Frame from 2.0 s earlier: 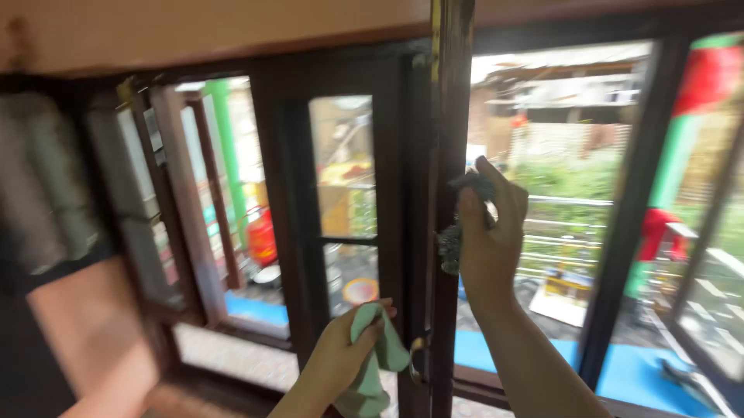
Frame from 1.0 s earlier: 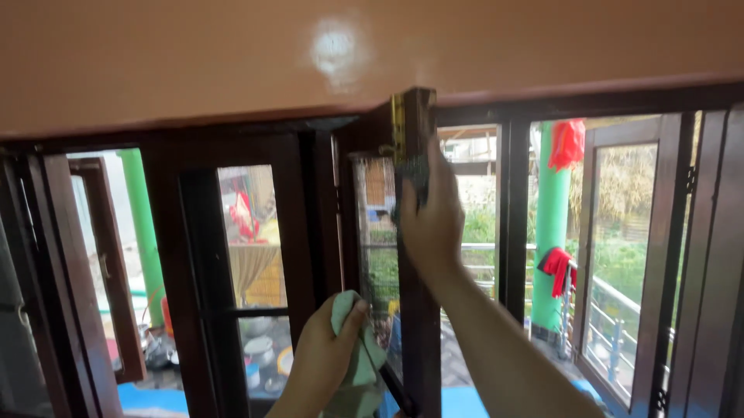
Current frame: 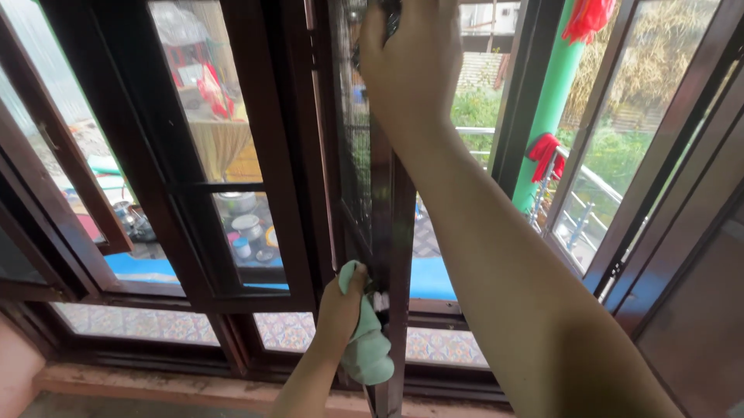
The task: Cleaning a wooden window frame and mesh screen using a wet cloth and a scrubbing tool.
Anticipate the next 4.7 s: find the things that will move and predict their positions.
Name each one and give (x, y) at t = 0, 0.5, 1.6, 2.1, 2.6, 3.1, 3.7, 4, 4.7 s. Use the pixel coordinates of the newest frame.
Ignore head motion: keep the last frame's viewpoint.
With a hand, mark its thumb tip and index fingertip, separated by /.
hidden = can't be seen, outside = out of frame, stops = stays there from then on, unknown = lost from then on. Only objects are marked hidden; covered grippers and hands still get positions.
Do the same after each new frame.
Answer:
light green cloth: (366, 334) (374, 341) (373, 327) (406, 306) (425, 278) (426, 246) (425, 240) (421, 240) (430, 238)
steel wool scrubber: (381, 29) (397, 275) (395, 194) (437, 197) (459, 285) (462, 254) (454, 280) (474, 327) (455, 339)
wooden shutter with mesh screen: (366, 215) (370, 235) (370, 226) (388, 225) (392, 217) (384, 198) (392, 198) (389, 197) (418, 209)
left hand: (361, 267)/(367, 277) (357, 273)/(368, 285) (356, 267)/(367, 272) (389, 251)/(397, 262) (426, 248)/(425, 255) (428, 225)/(423, 227) (426, 223)/(421, 227) (422, 223)/(417, 226) (437, 223)/(431, 229)
right hand: (378, 5)/outside (386, 277)/(415, 239) (387, 196)/(433, 154) (427, 192)/(466, 154) (449, 282)/(466, 261) (459, 248)/(449, 237) (452, 279)/(454, 262) (488, 311)/(487, 304) (450, 341)/(453, 335)

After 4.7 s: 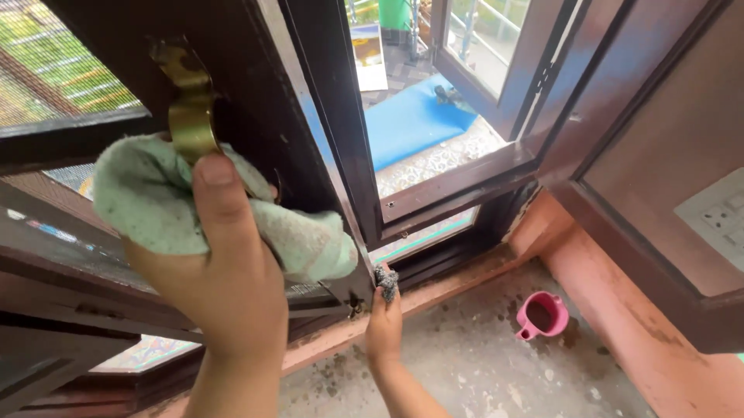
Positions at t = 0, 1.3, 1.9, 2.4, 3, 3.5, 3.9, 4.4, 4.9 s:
light green cloth: (221, 218) (220, 205) (233, 195) (235, 197) (319, 124) (355, 123) (386, 271) outside outside
steel wool scrubber: (386, 281) (364, 264) (381, 275) (391, 282) (449, 171) (420, 198) (458, 193) stops
wooden shutter with mesh screen: (105, 139) outside (2, 132) outside outside outside outside hidden hidden
left hand: (213, 164)/(219, 178) (238, 141)/(216, 159) (258, 141)/(234, 154) (255, 121)/(233, 141) (303, 73)/(250, 89) (346, 80)/(293, 111) (315, 237)/(295, 224) unknown
right hand: (380, 287)/(381, 269) (366, 283)/(369, 247) (384, 300)/(388, 270) (392, 301)/(390, 271) (459, 176)/(455, 170) (423, 199)/(420, 182) (418, 221)/(400, 228) outside outside

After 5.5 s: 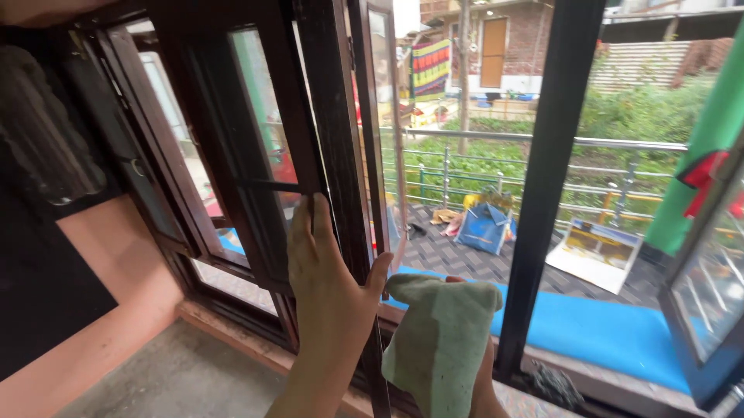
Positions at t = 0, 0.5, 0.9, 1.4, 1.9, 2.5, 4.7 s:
light green cloth: (442, 343) (385, 231) (280, 131) outside outside outside (324, 161)
wooden shutter with mesh screen: (343, 232) (280, 210) (231, 186) (179, 142) (178, 123) (175, 135) (227, 176)
left hand: (387, 255)/(318, 198) (261, 272)/(185, 232) (71, 79)/(28, 110) outside outside outside outside
right hand: (486, 351)/(474, 327) (403, 197)/(385, 180) (301, 74)/(284, 58) outside outside outside (314, 149)/(320, 134)

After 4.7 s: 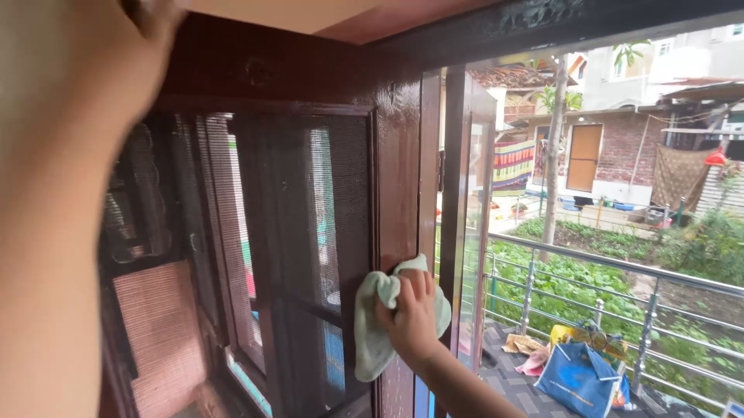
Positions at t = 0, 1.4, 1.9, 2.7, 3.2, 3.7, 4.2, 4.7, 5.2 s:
light green cloth: (393, 313) (385, 288) outside outside outside (360, 313) (349, 271) (369, 354) outside
wooden shutter with mesh screen: (250, 337) hidden hidden (268, 381) (238, 394) (240, 393) (251, 387) (249, 403) (271, 399)
right hand: (383, 293)/(394, 274) (372, 262)/(397, 251) outside/(394, 399) outside outside (413, 279)/(403, 276) (343, 251)/(362, 233) (367, 379)/(382, 341) outside

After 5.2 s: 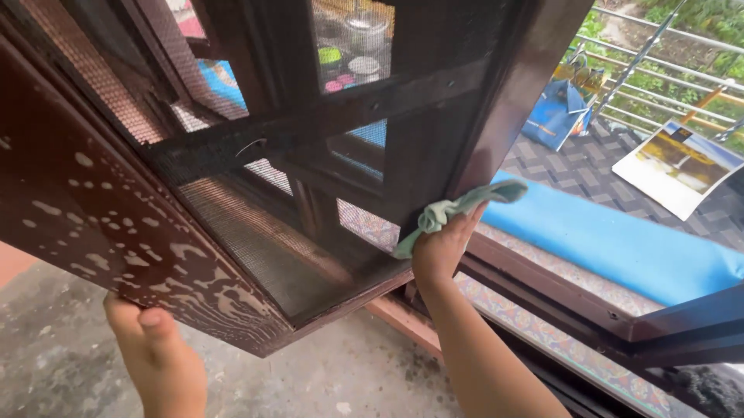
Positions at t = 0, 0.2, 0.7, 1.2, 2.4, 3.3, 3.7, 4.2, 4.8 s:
light green cloth: (453, 212) (453, 214) (449, 251) (514, 165) (441, 269) (374, 341) (445, 269) (417, 293) (310, 339)
wooden shutter with mesh screen: (314, 122) (330, 114) (323, 100) (320, 103) (308, 166) (298, 135) (310, 150) (305, 161) (274, 153)
left hand: (149, 317)/(147, 275) (169, 298)/(143, 276) (133, 282)/(117, 260) (126, 282)/(108, 260) (120, 299)/(104, 259) (107, 300)/(72, 265) (108, 306)/(113, 281) (128, 307)/(90, 263) (89, 310)/(71, 274)
right hand: (436, 224)/(475, 196) (438, 225)/(476, 197) (455, 256)/(469, 237) (472, 176)/(519, 153) (429, 266)/(450, 259) (384, 318)/(388, 306) (455, 264)/(463, 251) (430, 278)/(435, 273) (308, 337)/(320, 314)

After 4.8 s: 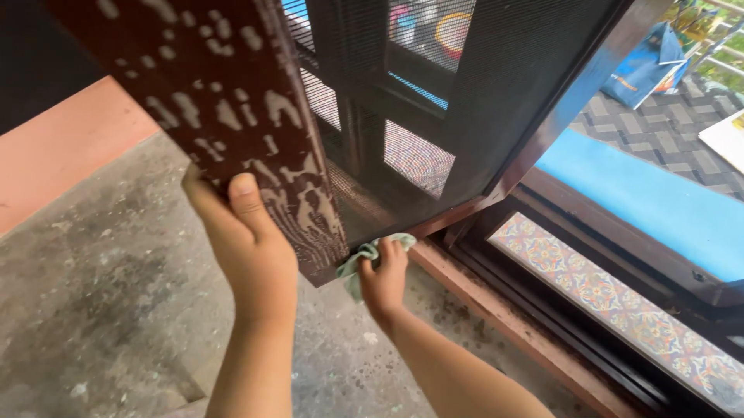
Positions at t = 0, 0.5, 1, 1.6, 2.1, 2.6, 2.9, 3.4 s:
light green cloth: (366, 259) (343, 343) (370, 300) (332, 328) (326, 322) (313, 338) (294, 273) outside
wooden shutter with mesh screen: (389, 58) (387, 55) (396, 88) (404, 70) (420, 28) (445, 11) (449, 21) outside
left hand: (238, 179)/(210, 154) (229, 218)/(212, 186) (250, 239)/(229, 204) (250, 261)/(226, 226) (243, 265)/(225, 231) (168, 330)/(247, 260) (144, 331)/(223, 256) outside/(312, 383)
right hand: (365, 257)/(376, 239) (347, 331)/(341, 306) (388, 279)/(388, 266) (356, 300)/(332, 288) (357, 287)/(319, 283) (376, 270)/(314, 259) (437, 159)/(329, 129) outside/(380, 357)

